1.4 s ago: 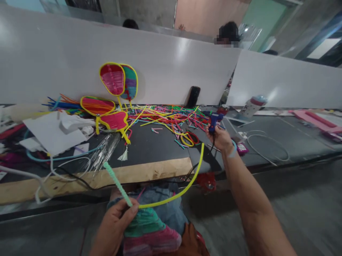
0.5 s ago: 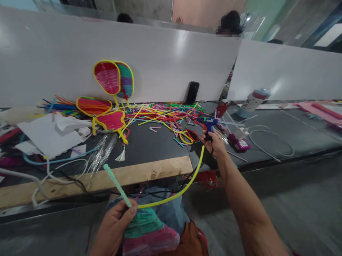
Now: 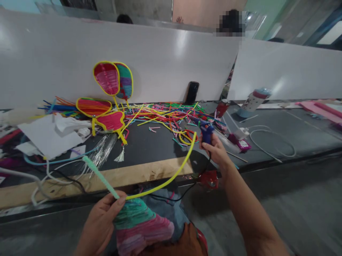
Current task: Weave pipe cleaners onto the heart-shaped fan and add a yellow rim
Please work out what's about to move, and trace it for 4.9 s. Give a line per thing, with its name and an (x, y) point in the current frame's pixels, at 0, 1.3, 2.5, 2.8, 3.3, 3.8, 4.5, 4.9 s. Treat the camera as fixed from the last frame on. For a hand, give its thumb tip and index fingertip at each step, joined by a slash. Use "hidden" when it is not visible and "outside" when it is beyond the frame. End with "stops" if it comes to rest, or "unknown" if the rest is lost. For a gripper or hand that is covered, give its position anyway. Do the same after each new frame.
heart-shaped woven fan, teal and pink with mint handle: (139, 222) (132, 240) (148, 165) (147, 164) (147, 165) (147, 167) (148, 169) (148, 171)
long yellow pipe cleaner: (171, 180) (169, 206) (178, 140) (173, 138) (175, 138) (177, 139) stops
left hand: (127, 198)/(125, 198) (119, 213)/(118, 217) (151, 141)/(149, 145) (149, 148)/(149, 149) (150, 150)/(150, 151) (152, 152)/(150, 150) (152, 153)/(150, 153) (153, 153)/(150, 154)
right hand: (203, 144)/(205, 133) (186, 134)/(181, 133) (154, 141)/(151, 143) (154, 144)/(151, 147) (155, 145)/(152, 148) (156, 145)/(154, 150) (156, 148)/(154, 153) (156, 151)/(155, 155)

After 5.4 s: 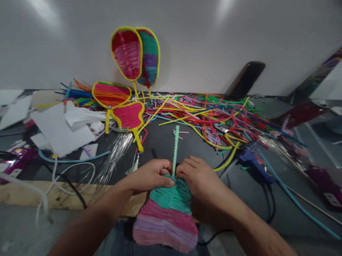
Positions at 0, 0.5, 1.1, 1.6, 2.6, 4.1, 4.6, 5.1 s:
heart-shaped woven fan, teal and pink with mint handle: (167, 211) (167, 211) (167, 212) (167, 210) outside (192, 181) (198, 182) (194, 180)
long yellow pipe cleaner: (219, 169) (219, 168) (215, 168) (216, 168) (233, 190) (260, 190) (253, 177) (271, 195)
left hand: (177, 186)/(172, 178) (176, 186)/(172, 179) (175, 186)/(172, 178) (177, 185)/(172, 178) (168, 229)/(166, 214) (179, 194)/(185, 194) (180, 205)/(195, 205) (184, 199)/(192, 200)
right hand: (180, 175)/(178, 179) (180, 175)/(181, 180) (177, 178)/(178, 181) (179, 175)/(176, 179) (191, 197)/(188, 202) (195, 194)/(187, 193) (200, 197)/(196, 198) (207, 199)/(193, 194)

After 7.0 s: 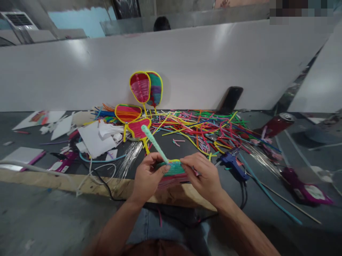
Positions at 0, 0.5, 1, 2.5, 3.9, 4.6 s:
heart-shaped woven fan, teal and pink with mint handle: (173, 173) (173, 176) (175, 178) (171, 185) (176, 176) (175, 175)
long yellow pipe cleaner: (206, 160) (205, 162) (210, 167) (195, 174) (202, 171) (201, 171)
left hand: (168, 165)/(164, 160) (169, 167)/(168, 165) (170, 169)/(170, 168) (162, 161)/(157, 159) (161, 204)/(171, 207) (167, 199)/(168, 201)
right hand: (185, 166)/(179, 165) (185, 168)/(178, 166) (187, 173)/(180, 171) (181, 173)/(174, 169) (189, 186)/(185, 188) (187, 188)/(185, 189)

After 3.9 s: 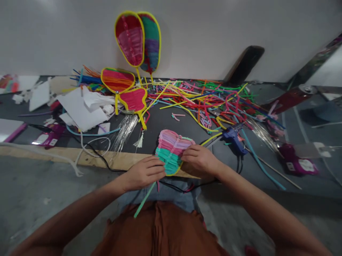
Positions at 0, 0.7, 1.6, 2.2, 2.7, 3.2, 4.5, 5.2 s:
long yellow pipe cleaner: (200, 146) (199, 146) (200, 146) (199, 147) (196, 153) (197, 155) (198, 155) (201, 159)
left hand: (157, 175)/(167, 177) (163, 171)/(164, 172) (163, 171)/(159, 165) (160, 167)/(158, 167) (155, 177)/(162, 168) (156, 182)/(168, 172) (159, 169)/(161, 169) (150, 167)/(155, 166)
right hand: (185, 159)/(181, 161) (183, 161)/(182, 162) (184, 160)/(183, 162) (183, 160)/(183, 162) (183, 161)/(182, 162) (182, 162)/(181, 164) (177, 171)/(175, 171) (174, 174)/(168, 171)

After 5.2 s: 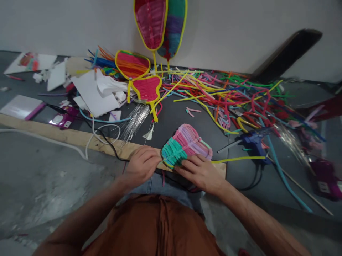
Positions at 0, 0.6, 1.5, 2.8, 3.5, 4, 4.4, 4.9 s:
left hand: (158, 162)/(163, 162) (161, 180)/(168, 170) (159, 180)/(168, 172) (158, 174)/(167, 164) (161, 160)/(167, 160) (163, 158)/(167, 161) (163, 158)/(167, 162) (165, 162)/(168, 164)

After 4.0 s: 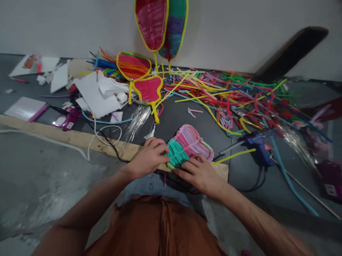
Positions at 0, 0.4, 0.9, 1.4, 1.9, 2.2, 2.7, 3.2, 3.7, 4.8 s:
heart-shaped woven fan, teal and pink with mint handle: (185, 147) (185, 147) (186, 147) (184, 147) (184, 146) (184, 145) (185, 146) (186, 146) (185, 146) (189, 141)
long yellow pipe cleaner: (214, 163) (217, 162) (216, 164) (218, 159) (213, 154) (212, 167) (214, 170) (219, 176) (214, 175) (216, 160)
blue hot glue gun: (258, 145) (258, 145) (258, 145) (258, 145) (258, 145) (258, 145) (265, 138) (315, 160) (280, 152) (280, 147)
left hand: (165, 159)/(169, 162) (165, 160)/(168, 163) (166, 163)/(170, 165) (166, 164)/(170, 167) (165, 161)/(170, 166) (164, 159)/(171, 166) (161, 159)/(170, 166) (160, 159)/(170, 166) (159, 160)/(170, 166) (166, 156)/(177, 159)
right hand: (182, 175)/(175, 171) (187, 172)/(181, 169) (185, 175)/(177, 170) (194, 169)/(188, 167) (193, 166)/(188, 164) (215, 155)/(206, 150) (262, 144)/(271, 131) (341, 161)/(294, 155) (285, 152)/(272, 161) (281, 158)/(278, 141)

